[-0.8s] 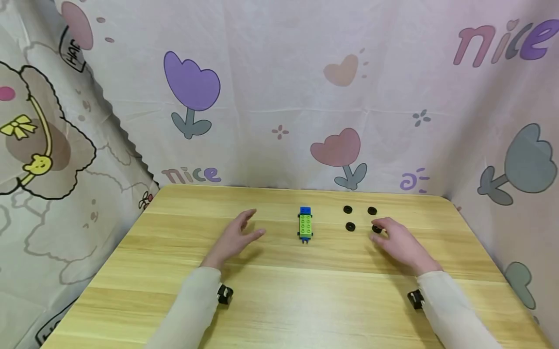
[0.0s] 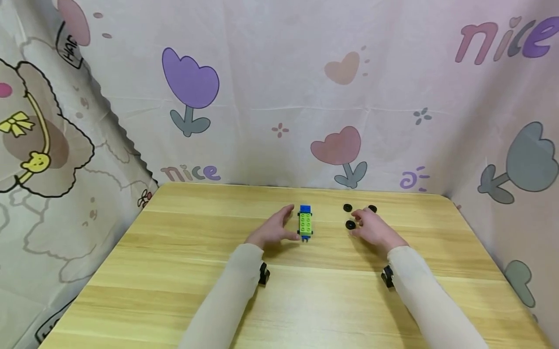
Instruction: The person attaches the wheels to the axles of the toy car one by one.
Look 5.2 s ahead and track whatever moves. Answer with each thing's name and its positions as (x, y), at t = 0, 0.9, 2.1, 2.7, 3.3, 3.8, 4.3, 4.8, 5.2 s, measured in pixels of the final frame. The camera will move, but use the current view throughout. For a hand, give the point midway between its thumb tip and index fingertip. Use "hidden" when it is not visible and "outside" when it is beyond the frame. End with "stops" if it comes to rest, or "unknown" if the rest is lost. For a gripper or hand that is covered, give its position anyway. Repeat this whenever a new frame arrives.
black toy wheel: (350, 225) (351, 225) (347, 226) (335, 227) (323, 232) (320, 233) stops
left hand: (292, 222) (301, 221) (300, 222) (299, 225) (302, 225) (306, 225) (306, 222) (308, 217) (308, 217)
right hand: (347, 224) (345, 227) (343, 228) (329, 230) (316, 236) (313, 238) (314, 238) (312, 239) (316, 233)

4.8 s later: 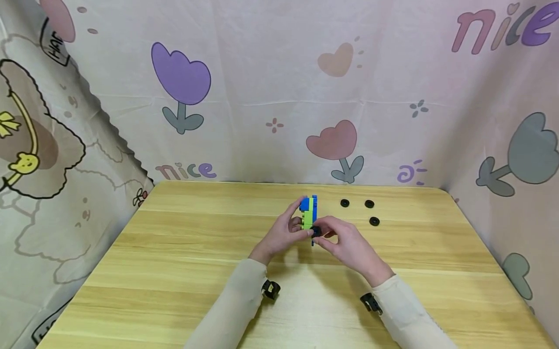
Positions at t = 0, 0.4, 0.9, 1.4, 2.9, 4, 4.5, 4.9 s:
right hand: (308, 235) (312, 229) (312, 233) (313, 234) (365, 212) (370, 220) stops

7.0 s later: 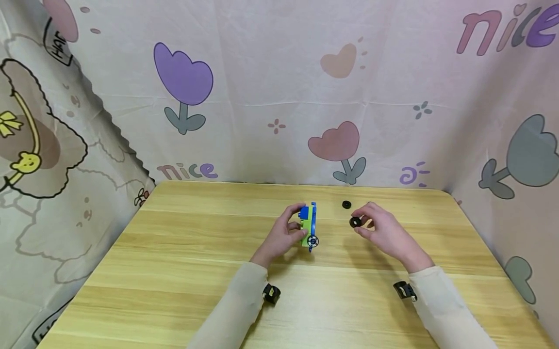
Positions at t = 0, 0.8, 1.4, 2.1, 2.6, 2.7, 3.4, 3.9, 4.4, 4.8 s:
black toy wheel: (355, 222) (344, 219) (331, 218) (320, 217) (318, 217) (317, 218) stops
right hand: (350, 225) (338, 222) (325, 221) (313, 220) stops

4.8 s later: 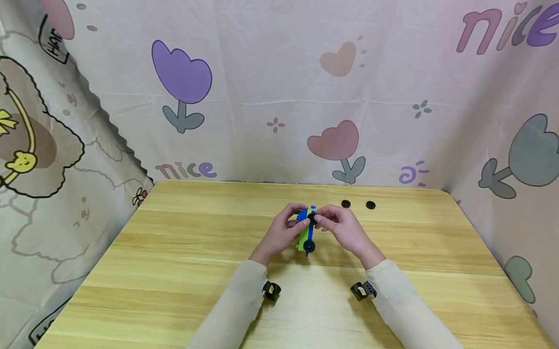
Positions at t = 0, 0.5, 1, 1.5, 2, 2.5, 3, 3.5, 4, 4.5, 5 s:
green and blue toy car: (306, 230) (306, 229) (307, 229) (308, 226) (307, 221) (305, 215) (306, 215) (311, 216) (315, 217) (315, 222) (313, 222)
black toy wheel: (309, 246) (310, 245) (311, 245) (314, 242) (313, 234) (313, 227) (317, 221) (324, 216) hidden hidden hidden
black toy wheel: (313, 218) (312, 218) (312, 218) (314, 213) (312, 206) (308, 199) (309, 197) (308, 200) (309, 204) hidden hidden
left hand: (303, 215) (302, 215) (304, 213) (303, 215) (298, 210) (295, 205) (293, 204) (293, 206) (300, 211) (307, 222) (307, 220)
right hand: (310, 218) (309, 217) (310, 216) (312, 215) (310, 220) (307, 227) (311, 223) (320, 216) (323, 216) stops

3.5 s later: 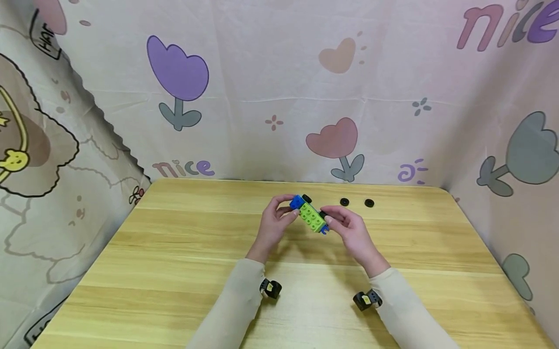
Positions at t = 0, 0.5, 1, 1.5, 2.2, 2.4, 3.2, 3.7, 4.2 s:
green and blue toy car: (310, 214) (313, 216) (313, 221) (312, 221) (310, 226) stops
left hand: (292, 205) (299, 210) (306, 221) (305, 219) (304, 222) stops
right hand: (319, 215) (322, 214) (323, 215) (324, 213) (314, 221) (321, 217) (342, 200) (339, 201) (339, 205)

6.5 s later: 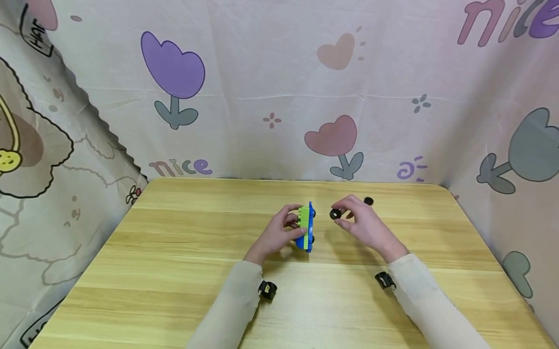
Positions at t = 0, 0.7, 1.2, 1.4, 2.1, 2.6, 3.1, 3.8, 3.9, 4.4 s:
black toy wheel: (335, 213) (331, 215) (329, 218) (326, 219) (316, 220) stops
right hand: (329, 216) (325, 217) (322, 221) (321, 221) (311, 223) stops

